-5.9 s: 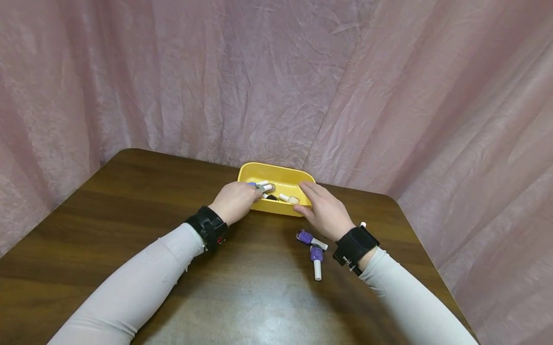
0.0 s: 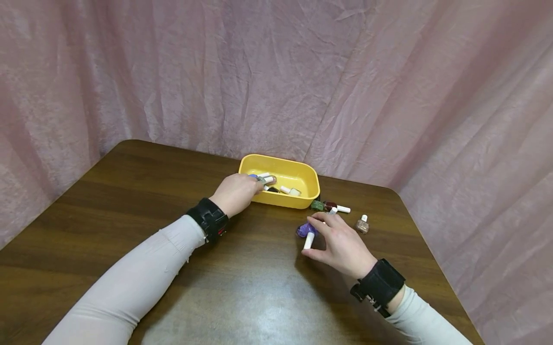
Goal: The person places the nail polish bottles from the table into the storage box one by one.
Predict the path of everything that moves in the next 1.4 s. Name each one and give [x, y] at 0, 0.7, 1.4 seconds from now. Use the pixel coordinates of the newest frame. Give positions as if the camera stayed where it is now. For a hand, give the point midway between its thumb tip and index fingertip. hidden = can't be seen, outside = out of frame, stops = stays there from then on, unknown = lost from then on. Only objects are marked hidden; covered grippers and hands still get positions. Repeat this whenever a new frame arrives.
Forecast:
purple nail polish bottle: [310, 236] [301, 203] [290, 186]
right hand: [303, 235] [293, 204] [283, 186]

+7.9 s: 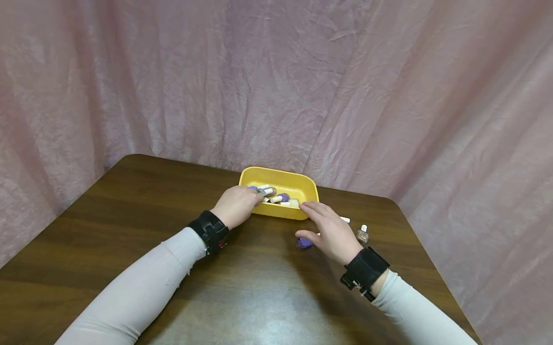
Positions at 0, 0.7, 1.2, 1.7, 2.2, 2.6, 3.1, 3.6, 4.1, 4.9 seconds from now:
purple nail polish bottle: [307, 241] [307, 241] [307, 241] [307, 241] [307, 240] [307, 240] [307, 240] [307, 241] [306, 240] [304, 221]
right hand: [295, 219] [303, 232] [302, 234] [301, 235] [301, 238] [300, 240] [301, 240] [300, 240] [299, 239] [297, 224]

